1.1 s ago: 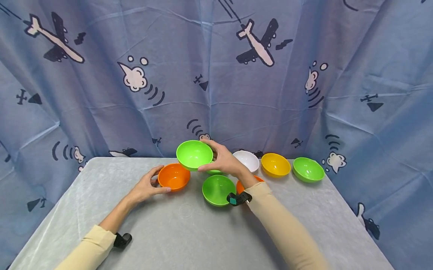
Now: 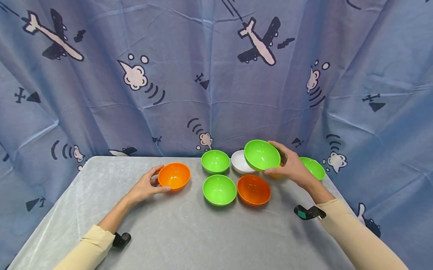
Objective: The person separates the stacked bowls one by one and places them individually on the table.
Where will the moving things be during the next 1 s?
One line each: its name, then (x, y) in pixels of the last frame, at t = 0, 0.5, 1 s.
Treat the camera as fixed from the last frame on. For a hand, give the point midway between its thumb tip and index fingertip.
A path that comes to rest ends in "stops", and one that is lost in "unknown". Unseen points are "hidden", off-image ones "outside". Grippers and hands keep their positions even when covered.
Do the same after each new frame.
green plastic bowl: (262, 156) (281, 167) (290, 181)
right hand: (272, 155) (291, 166) (300, 179)

